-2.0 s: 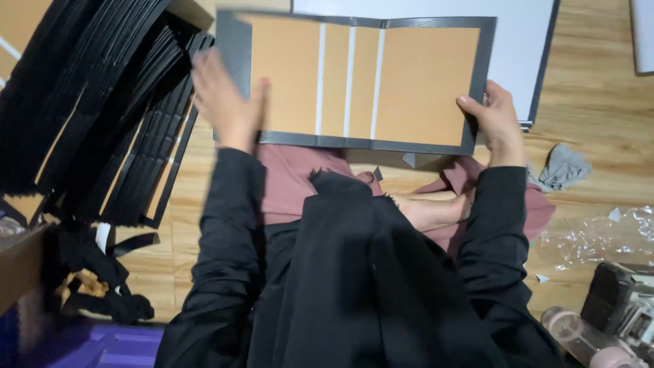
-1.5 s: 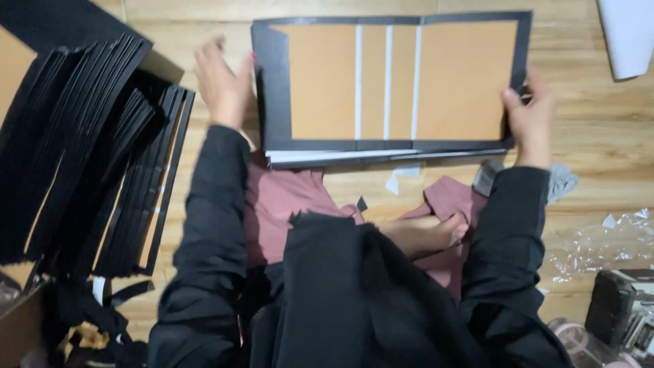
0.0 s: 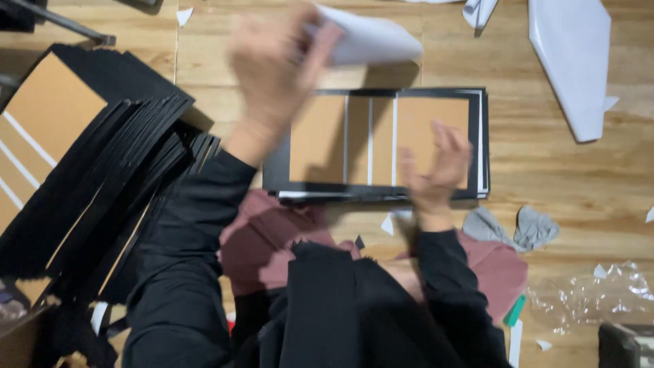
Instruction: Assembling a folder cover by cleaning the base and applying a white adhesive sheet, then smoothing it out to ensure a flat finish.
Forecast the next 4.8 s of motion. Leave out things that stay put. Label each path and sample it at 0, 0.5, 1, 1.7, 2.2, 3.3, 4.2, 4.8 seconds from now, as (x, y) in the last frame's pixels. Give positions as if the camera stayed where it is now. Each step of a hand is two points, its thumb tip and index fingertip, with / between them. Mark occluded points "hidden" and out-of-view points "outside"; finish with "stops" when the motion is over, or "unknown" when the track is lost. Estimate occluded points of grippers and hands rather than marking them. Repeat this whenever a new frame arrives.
white adhesive sheet: (363, 39) (384, 90) (397, 122) (361, 153) (367, 136) (367, 139) (366, 123) (372, 127)
left hand: (337, 26)/(319, 30) (348, 141)/(345, 121) (266, 147)/(272, 142) (262, 136)/(262, 137) (279, 117)/(260, 95) (267, 103)/(262, 108) (271, 90)/(261, 94) (272, 94)/(262, 99)

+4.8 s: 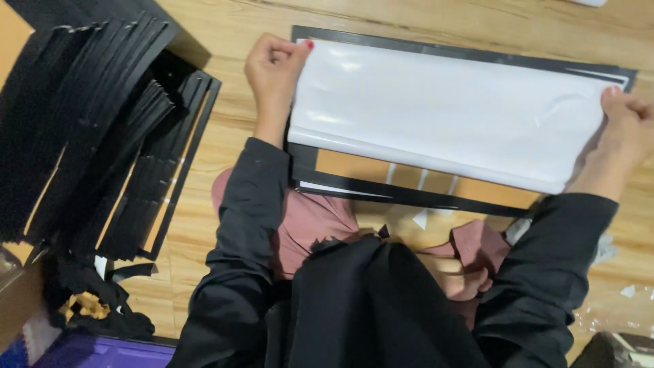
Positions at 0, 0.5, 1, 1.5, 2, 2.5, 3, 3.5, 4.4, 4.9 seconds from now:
white adhesive sheet: (441, 110) (441, 110) (433, 113) (437, 114) (438, 113) (437, 113) (447, 131) (443, 152) (430, 172) (438, 135)
left hand: (309, 43)/(294, 54) (307, 37)/(294, 55) (306, 34)/(290, 54) (306, 39)/(290, 54) (308, 37)/(291, 55) (306, 39)/(285, 51) (385, 126)/(383, 86) (376, 204)/(374, 178) (346, 216)/(346, 196) (461, 149)/(462, 99)
right hand: (610, 89)/(622, 103) (607, 88)/(622, 104) (602, 88)/(612, 102) (602, 90)/(611, 105) (605, 88)/(616, 106) (614, 94)/(620, 125) (485, 172)/(491, 139) (443, 217)/(460, 193) (435, 246)/(454, 226) (445, 102)/(491, 73)

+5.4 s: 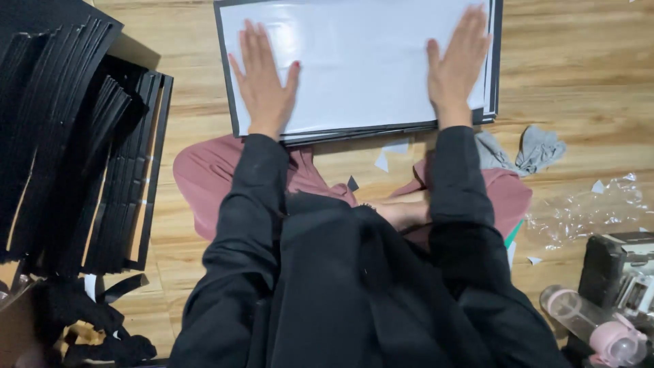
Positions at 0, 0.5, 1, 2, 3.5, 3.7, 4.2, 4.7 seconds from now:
grey cloth: (522, 153) (522, 153) (522, 153) (522, 153) (522, 153) (522, 153) (511, 145) (449, 68)
left hand: (297, 57)/(259, 23) (315, 52)/(277, 19) outside outside (341, 54)/(322, 20) (313, 67)/(288, 35) (248, 85)/(219, 76) (275, 53)/(258, 24)
right hand: (433, 37)/(472, 8) (436, 48)/(485, 12) (417, 66)/(449, 38) (405, 68)/(450, 39) (375, 45)/(406, 14) (443, 66)/(478, 43) (496, 135)/(544, 130) (441, 86)/(451, 44)

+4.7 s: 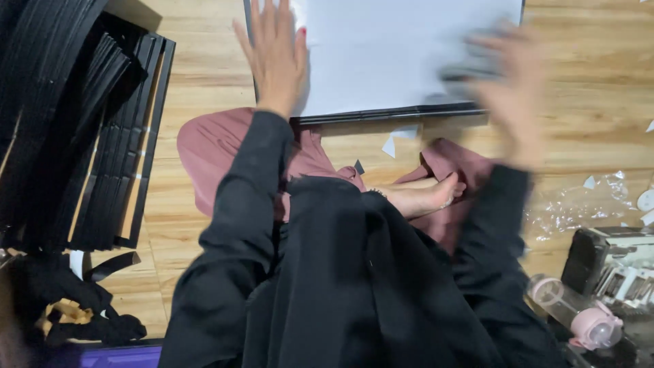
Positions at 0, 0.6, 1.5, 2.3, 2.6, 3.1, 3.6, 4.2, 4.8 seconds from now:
grey cloth: (478, 63) (532, 54) (494, 1) outside outside (268, 17) outside outside (305, 37)
left hand: (300, 33)/(284, 1) (277, 27)/outside (260, 43)/outside (241, 53)/(218, 2) (221, 43)/outside (216, 28)/outside (205, 43)/outside (181, 55)/(210, 3) (212, 18)/(233, 1)
right hand: (464, 82)/(478, 40) (489, 67)/(519, 42) outside (351, 20)/outside (471, 45)/(490, 18) (293, 70)/(287, 31) (275, 53)/(264, 12) (241, 30)/(233, 3) (315, 60)/(312, 44)

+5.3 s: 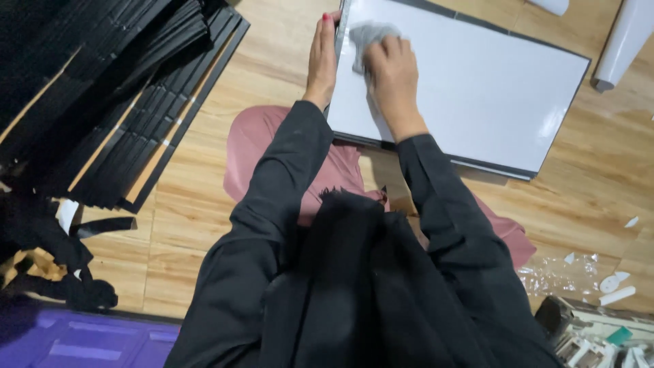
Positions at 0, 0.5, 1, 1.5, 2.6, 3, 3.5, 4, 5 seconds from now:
grey cloth: (372, 46) (371, 84) (343, 67) (391, 65) (393, 27) (546, 80) (364, 39) (577, 121) hidden
left hand: (323, 21)/(344, 9) (300, 27)/(329, 4) (260, 33)/outside (298, 37)/outside (398, 71)/(381, 15) (397, 72)/(374, 16) (356, 68)/(344, 5) (380, 63)/(357, 5) (374, 57)/(348, 2)
right hand: (380, 55)/(376, 53) (370, 111)/(369, 80) (334, 100)/(328, 70) (387, 97)/(385, 68) (377, 68)/(387, 36) (514, 100)/(536, 81) (354, 86)/(360, 58) (538, 134)/(561, 118) (518, 47)/(524, 36)

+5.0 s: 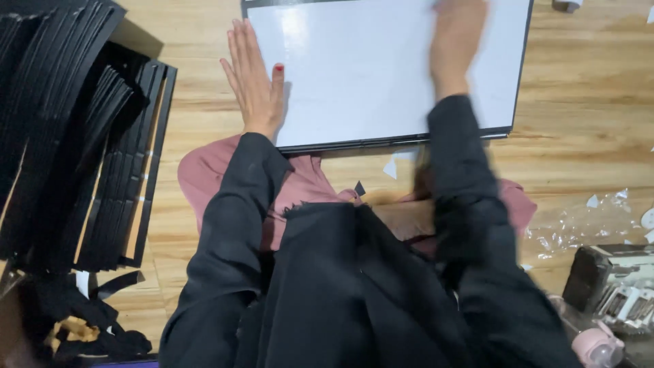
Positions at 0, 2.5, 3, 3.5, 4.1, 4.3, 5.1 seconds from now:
grey cloth: hidden (412, 22) (424, 76) (472, 45) (518, 14) (520, 70) hidden
left hand: (279, 68)/(243, 23) (282, 58)/(240, 21) (279, 59)/(239, 24) (281, 57)/(241, 23) (281, 55)/(241, 21) (277, 60)/(238, 23) (268, 57)/(233, 26)
right hand: (444, 2)/outside (409, 44)/(421, 12) (416, 104)/(434, 69) outside/(465, 3) (522, 17)/outside (518, 92)/(538, 79) unknown

